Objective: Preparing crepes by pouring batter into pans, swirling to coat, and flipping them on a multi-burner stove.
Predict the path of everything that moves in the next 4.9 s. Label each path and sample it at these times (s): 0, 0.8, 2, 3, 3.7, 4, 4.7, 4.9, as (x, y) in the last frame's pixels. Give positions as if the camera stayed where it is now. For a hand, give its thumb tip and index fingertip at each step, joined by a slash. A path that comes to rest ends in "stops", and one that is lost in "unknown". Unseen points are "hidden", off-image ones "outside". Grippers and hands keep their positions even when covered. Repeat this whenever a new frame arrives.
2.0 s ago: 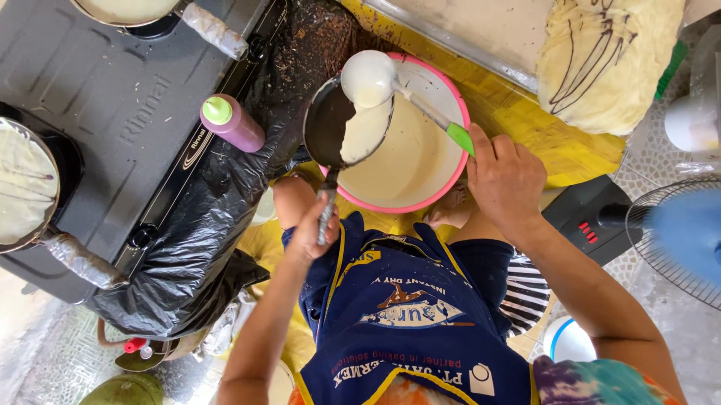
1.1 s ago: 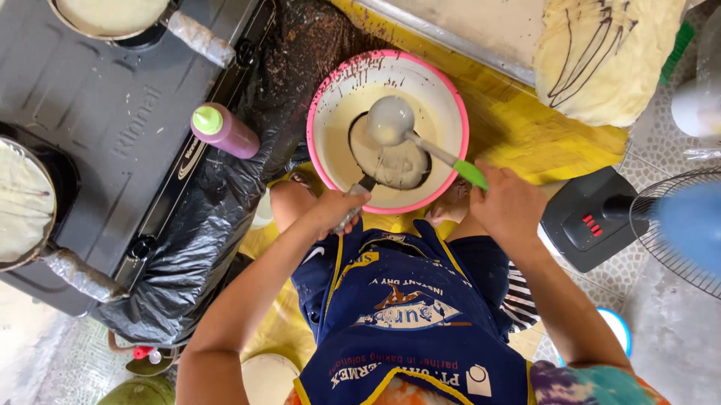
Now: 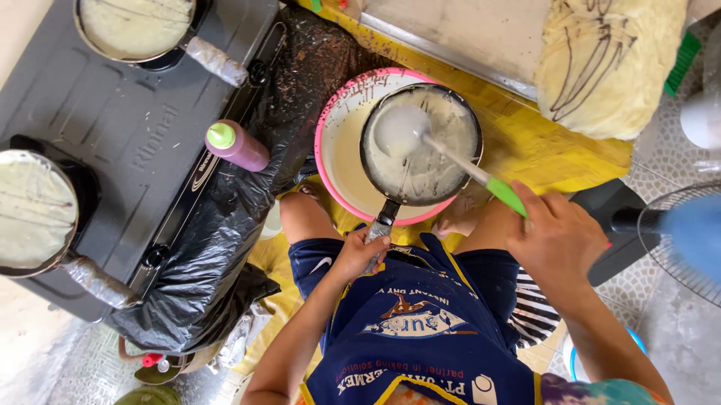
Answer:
black frying pan with wrapped handle: (421, 144) (370, 143) outside (24, 215) stops
black frying pan with wrapped handle: (28, 211) (28, 211) outside (430, 118) outside outside outside outside
ladle with green handle: (456, 160) (459, 160) (443, 207) stops
crepe with chocolate stripes: (28, 211) (28, 211) outside (429, 116) (548, 34) (588, 6) outside outside
crepe with chocolate stripes: hidden hidden outside (10, 217) stops
left hand: (389, 239)/(383, 246) (343, 224)/(323, 231) (137, 364)/(154, 362) (84, 309)/(114, 293) (352, 238)/(338, 241) (372, 242)/(359, 241) (502, 47)/(489, 37) outside/(507, 5)
right hand: (527, 206)/(516, 180) (491, 193)/(498, 180) (106, 261)/(124, 273) (495, 218)/(462, 203) (626, 84)/(657, 45) (665, 42)/outside (530, 11)/(487, 46) outside/(531, 17)

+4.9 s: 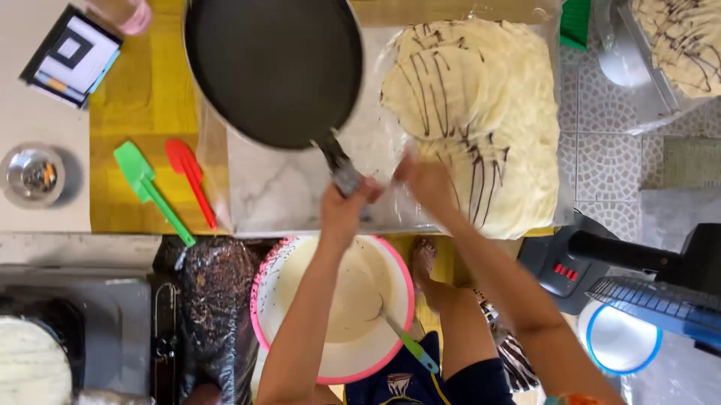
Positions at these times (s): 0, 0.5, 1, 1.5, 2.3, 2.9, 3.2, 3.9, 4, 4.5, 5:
black frying pan with wrapped handle: (274, 62) outside outside outside (125, 243) outside (310, 390) (312, 382) (268, 395) outside (279, 369)
ladle with green handle: (403, 335) (403, 335) (403, 335) (403, 335) (403, 335) (403, 335) (403, 335) (403, 335) (403, 335) (403, 335) (383, 326)
purple squeeze bottle with green cap: (203, 396) (203, 396) (203, 396) (203, 396) (203, 396) outside outside outside outside outside outside
crepe with chocolate stripes: (434, 90) (436, 100) (442, 89) (463, 100) (420, 138) hidden hidden hidden hidden hidden hidden
left hand: (376, 179)/(368, 184) (415, 79)/(403, 55) (412, 90)/(402, 70) (440, 80)/(426, 55) (263, 350)/(260, 355) outside outside outside outside outside outside
right hand: (395, 155)/(398, 169) (443, 76)/(456, 68) (450, 88)/(453, 77) (496, 83)/(498, 62) (334, 286)/(325, 264) outside outside/(332, 388) outside/(358, 387) outside/(314, 382) outside/(177, 395) (406, 346)/(412, 342)

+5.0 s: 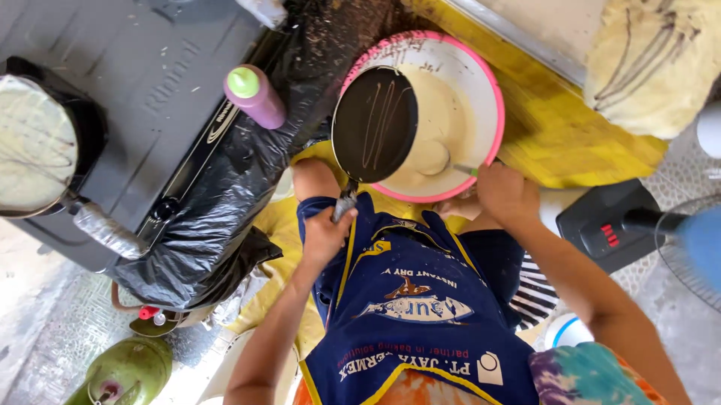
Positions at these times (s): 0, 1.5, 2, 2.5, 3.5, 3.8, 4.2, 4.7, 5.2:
black frying pan with wrapped handle: (375, 124) (376, 69) (415, 130) (438, 113) (418, 124) (413, 123) (387, 118) outside outside
ladle with green handle: (460, 168) (451, 119) (465, 122) (516, 110) (450, 178) (452, 180) (470, 185) stops
left hand: (353, 212)/(343, 226) (383, 172)/(387, 187) (389, 174)/(377, 192) (397, 194)/(395, 210) (359, 187)/(338, 195) (342, 181)/(338, 187) (373, 187)/(359, 202) (274, 6)/(294, 37) outside
right hand: (488, 180)/(490, 183) (517, 167)/(502, 141) (499, 168)/(504, 141) (554, 178)/(563, 148) (471, 196)/(466, 193) (467, 191)/(468, 179) outside outside (585, 116)/(573, 132)

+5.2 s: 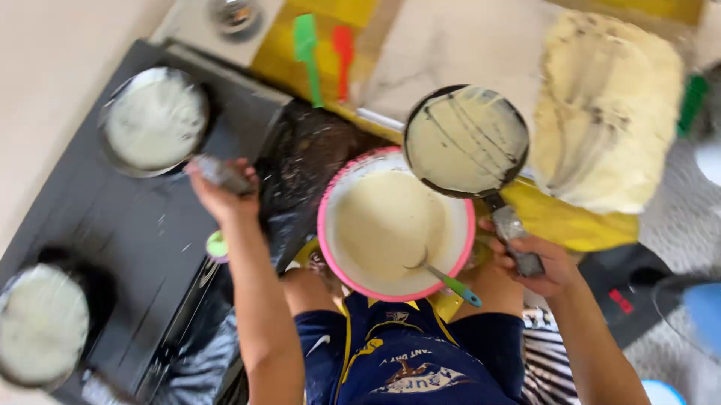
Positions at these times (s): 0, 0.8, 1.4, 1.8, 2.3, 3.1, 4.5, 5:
black frying pan with wrapped handle: (155, 121) (153, 154) stops
black frying pan with wrapped handle: (466, 141) (621, 56) (243, 210) (170, 312) (398, 263) (154, 299) (372, 229) (346, 228)
ladle with green handle: (444, 278) (444, 278) (444, 278) (444, 278) (444, 278) hidden (431, 271) (417, 242)
purple squeeze bottle with green cap: (219, 246) (219, 246) (234, 242) (247, 239) (418, 248) (287, 224) (237, 246) (237, 246)
left hand: (197, 168)/(234, 165) (387, 264)/(396, 270) (338, 315)/(318, 297) (249, 393)/outside (386, 341)/(379, 353) (256, 386)/(257, 384) (346, 288)/(342, 303) (328, 289)/(334, 310)
right hand: (515, 240)/(510, 252) (640, 155)/(664, 113) (324, 296)/(320, 289) (236, 260)/(256, 217) (428, 278)/(429, 235) (284, 246)/(292, 202) (483, 297)/(484, 273) (475, 276)/(469, 253)

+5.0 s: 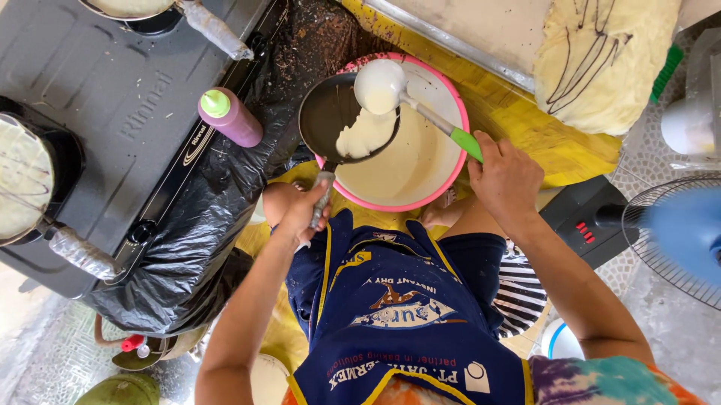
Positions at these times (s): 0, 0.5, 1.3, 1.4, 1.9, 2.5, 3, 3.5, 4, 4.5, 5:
black frying pan with wrapped handle: (18, 180) (18, 180) (18, 180) (18, 180) (18, 180) (18, 180) (18, 180) outside (348, 81) (672, 14) outside
black frying pan with wrapped handle: (348, 119) (365, 91) (409, 139) (411, 138) (377, 131) (389, 144) (388, 136) (207, 81) (5, 169) (7, 179) (7, 179)
ladle with green handle: (430, 115) (427, 141) (466, 136) (464, 138) (445, 175) (425, 189) (418, 192) (409, 198) (391, 208) stops
crepe with chocolate stripes: (18, 180) (18, 180) (18, 180) (18, 180) (18, 180) (18, 180) (18, 180) outside (348, 81) (673, 12) hidden
left hand: (326, 178)/(330, 202) (368, 182)/(371, 196) (377, 207)/(367, 222) (379, 209)/(370, 224) (342, 194)/(314, 199) (336, 195)/(327, 205) (342, 200)/(338, 208) (242, 212)/(256, 225) (74, 231)/(93, 237) unknown
right hand: (479, 162)/(478, 135) (483, 187)/(479, 161) (494, 183)/(505, 165) (494, 185)/(505, 167) (470, 199)/(477, 196) (435, 202)/(442, 198) (215, 225)/(207, 222) (20, 218)/(19, 230) (444, 180)/(409, 170) (611, 106)/(642, 84) (630, 81)/(672, 28)

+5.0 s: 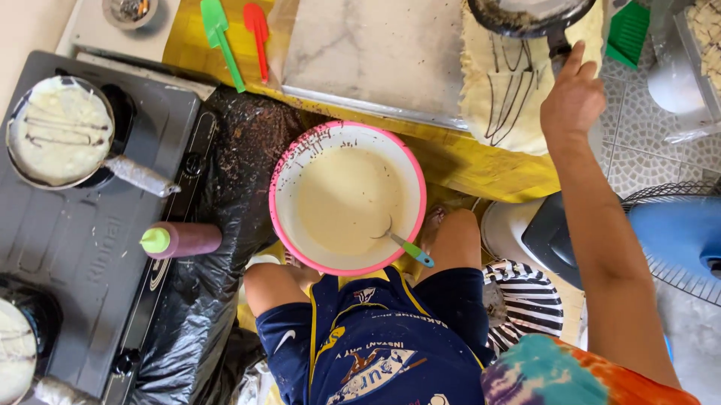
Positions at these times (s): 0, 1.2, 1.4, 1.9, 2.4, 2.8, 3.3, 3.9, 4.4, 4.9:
black frying pan with wrapped handle: (532, 9) (205, 290) (297, 245) (333, 234) (115, 329) (193, 280) (314, 226) (319, 207) (299, 205) (328, 185)
ladle with green handle: (308, 338) (308, 338) (308, 338) (308, 338) (349, 288) (372, 260) (394, 233) (344, 257) (306, 246) (320, 274)
purple squeeze bottle with green cap: (182, 240) (227, 241) (326, 279) (364, 251) (215, 230) (201, 237) (183, 244) stops
left hand: (177, 365)/(159, 370) (272, 363)/(272, 376) (324, 327)/(322, 337) (348, 318)/(345, 323) (233, 387)/(231, 392) (266, 371)/(262, 380) (308, 301)/(294, 316) (302, 272)/(305, 289) (296, 283)/(314, 295) (324, 259)/(337, 275)
right hand: (565, 97)/(585, 43) (218, 272)/(229, 213) (333, 289)/(329, 250) (373, 277)/(377, 234) (216, 250)/(217, 199) (298, 253)/(305, 225) (441, 225)/(444, 224) (429, 251)/(415, 229) (414, 232)/(396, 213) (421, 264)/(404, 241)

